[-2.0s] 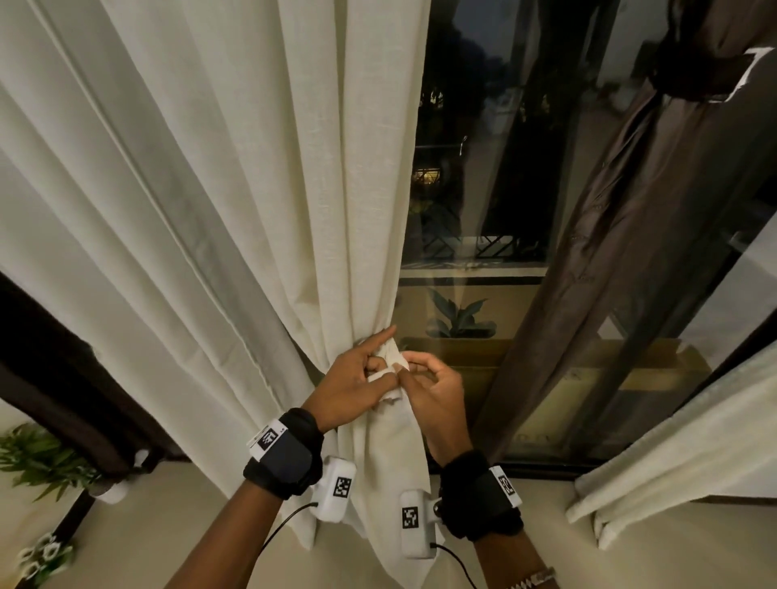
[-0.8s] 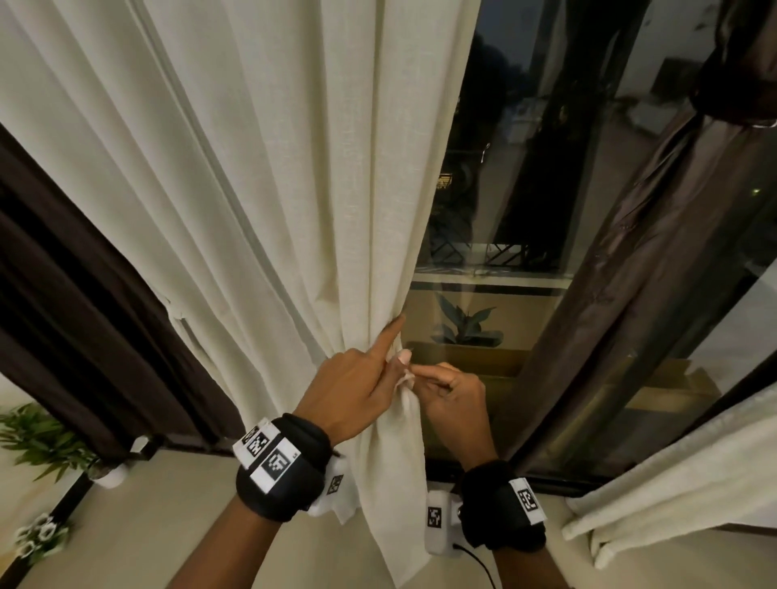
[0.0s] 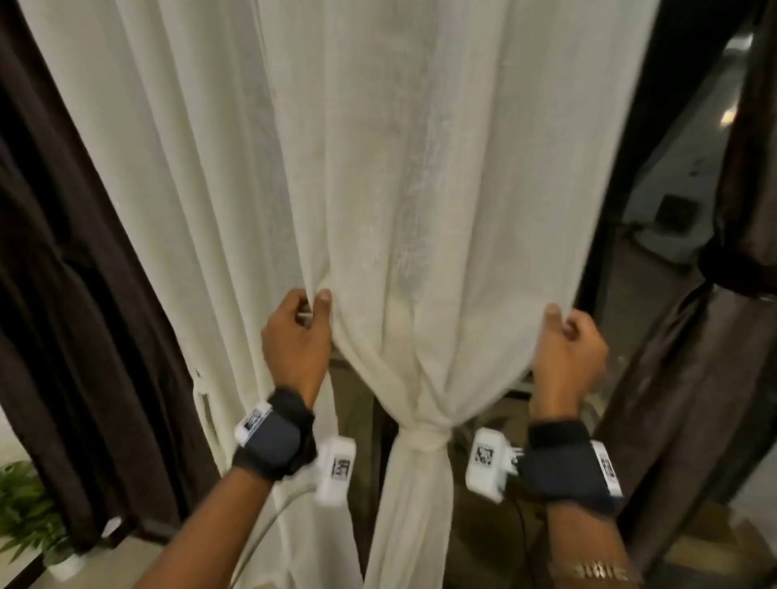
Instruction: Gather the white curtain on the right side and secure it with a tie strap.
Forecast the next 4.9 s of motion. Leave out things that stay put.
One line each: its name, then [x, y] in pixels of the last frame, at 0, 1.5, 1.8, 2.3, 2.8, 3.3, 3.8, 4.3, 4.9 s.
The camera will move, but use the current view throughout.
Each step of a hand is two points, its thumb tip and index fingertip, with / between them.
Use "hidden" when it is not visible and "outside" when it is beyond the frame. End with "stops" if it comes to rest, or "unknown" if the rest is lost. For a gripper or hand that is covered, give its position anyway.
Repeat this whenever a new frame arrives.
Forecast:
white sheer curtain: [437, 267] [384, 291] stops
white sheer curtain: [231, 267] [201, 246] [224, 255] [184, 272] [203, 267] [218, 267] [233, 260] [206, 254] [196, 282]
left hand: [324, 290]/[319, 323] [280, 348]/[290, 328] [245, 312]/[226, 296] [229, 341]/[230, 328] [239, 332]/[248, 326] [248, 318]/[242, 319] [217, 306]/[192, 285] [232, 307]/[259, 311] [227, 346]/[237, 342]
right hand: [553, 307]/[546, 315] [263, 313]/[278, 301] [303, 308]/[301, 306] [273, 309]/[273, 307] [290, 315]/[295, 307] [310, 311]/[320, 303] [310, 304]/[313, 298] [250, 317]/[260, 307] [204, 384]/[230, 387]

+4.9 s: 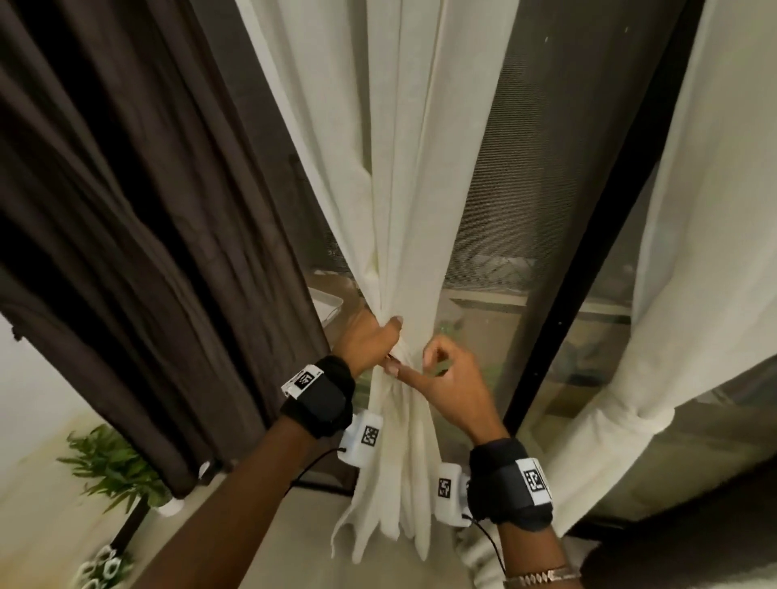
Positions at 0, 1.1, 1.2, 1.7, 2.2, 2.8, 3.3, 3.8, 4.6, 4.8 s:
white sheer curtain: [395, 237] [389, 246] [387, 251] [392, 250] [391, 257] [387, 264] [393, 270] [375, 271] [438, 262] [437, 262]
white fabric tie strap: [398, 364] [403, 386] [407, 392] [422, 405] [420, 431] [437, 405] [433, 415] [396, 426] [401, 391] [408, 385]
left hand: [400, 315]/[400, 307] [384, 323]/[389, 317] [386, 324]/[388, 322] [402, 351]/[397, 353] [394, 364]/[390, 361] [386, 369]/[384, 369] [413, 424]/[407, 391] [412, 367]/[393, 347] [377, 435]/[402, 401] [382, 420]/[405, 391]
right hand: [392, 369]/[424, 369] [404, 416]/[400, 419] [413, 409]/[404, 415] [422, 415]/[433, 416] [411, 409]/[410, 404] [430, 417]/[441, 424] [436, 355]/[435, 354] [392, 421]/[375, 379] [428, 349]/[432, 348] [429, 342]/[431, 341]

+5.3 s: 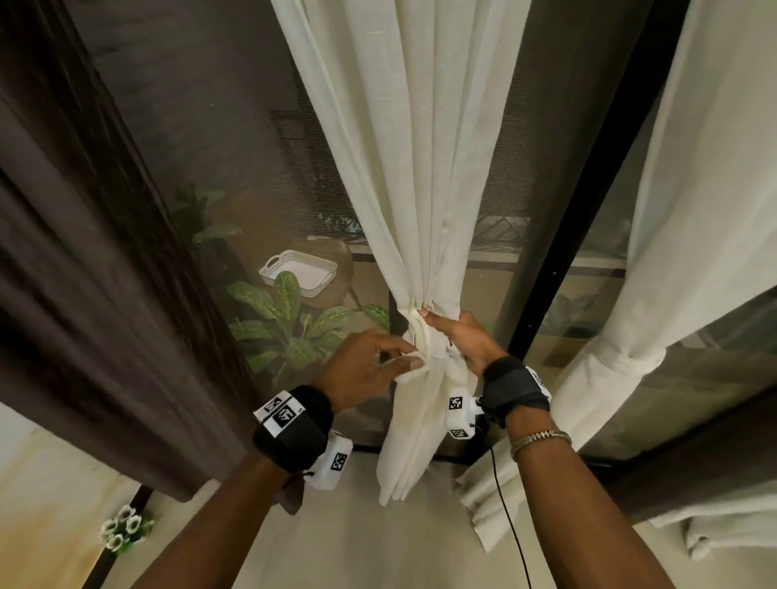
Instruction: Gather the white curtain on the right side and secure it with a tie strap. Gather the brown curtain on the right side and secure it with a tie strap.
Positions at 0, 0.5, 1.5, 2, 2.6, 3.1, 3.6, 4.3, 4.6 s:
white sheer curtain: [421, 213] [401, 214] [372, 209] [397, 137] [131, 261] stops
dark brown curtain: [97, 279] [97, 279] [97, 279] [97, 279] [97, 279] [6, 113] [24, 131] outside outside
white fabric tie strap: [420, 346] [419, 351] [395, 346] stops
left hand: [417, 362]/[416, 358] [421, 370]/[411, 362] [340, 253]/[309, 244] [276, 195]/[274, 206] [188, 246]/[200, 244] [143, 225]/[106, 205] [154, 248]/[158, 238] [64, 223]/[29, 193] [76, 244]/[65, 210]
right hand: [421, 311]/[416, 311] [408, 322]/[405, 320] [417, 268]/[415, 247] [552, 164]/[542, 171] [158, 254]/[145, 236] [212, 184]/[244, 179] [149, 203]/[203, 195] [125, 224]/[129, 219] [24, 203]/[48, 196]

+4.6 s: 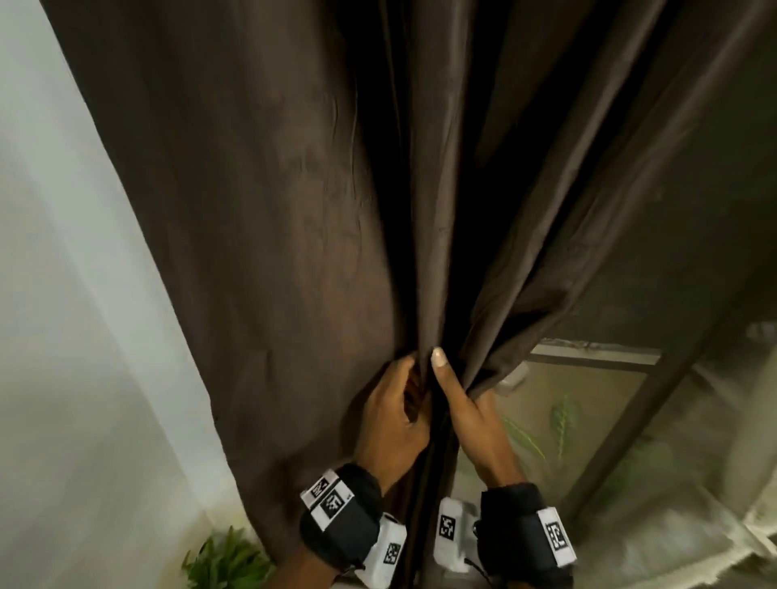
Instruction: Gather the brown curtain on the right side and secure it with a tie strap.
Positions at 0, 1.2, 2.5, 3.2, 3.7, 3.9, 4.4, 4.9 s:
dark brown curtain: [401, 267] [458, 254] [477, 276] [487, 282] [457, 297] [454, 309] [444, 303] [439, 298]
brown tie strap: hidden hidden [412, 438] [421, 437] [434, 450] [439, 454] [428, 436] [431, 448]
left hand: [430, 397]/[428, 358] [439, 410]/[430, 367] [415, 435]/[406, 432] [426, 449]/[427, 419] [455, 443]/[451, 414] [454, 455]/[454, 423] [447, 437]/[419, 428] [438, 457]/[445, 446]
right hand: [436, 360]/[434, 346] [420, 367]/[423, 337] [440, 366]/[448, 341] [443, 379]/[447, 364] [420, 424]/[418, 390] [433, 451]/[423, 415] [433, 421]/[451, 414] [438, 400]/[458, 419]

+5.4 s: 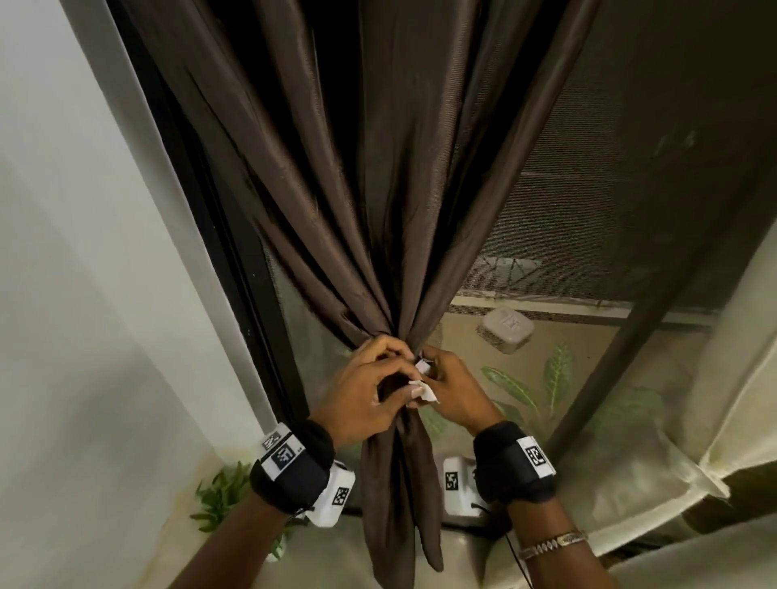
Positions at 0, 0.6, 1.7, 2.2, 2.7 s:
dark brown curtain: [382, 237] [385, 233] [369, 240] [377, 218] [373, 206]
brown tie strap: [410, 379] [400, 371] [394, 375] [372, 390] [372, 390]
left hand: [419, 388]/[418, 383] [407, 372]/[413, 359] [396, 371]/[412, 328] [306, 227]/[306, 214] [277, 235]/[274, 261]
right hand: [398, 366]/[397, 364] [414, 373]/[406, 382] [417, 394]/[391, 344] [467, 205]/[450, 198] [510, 195]/[490, 216]

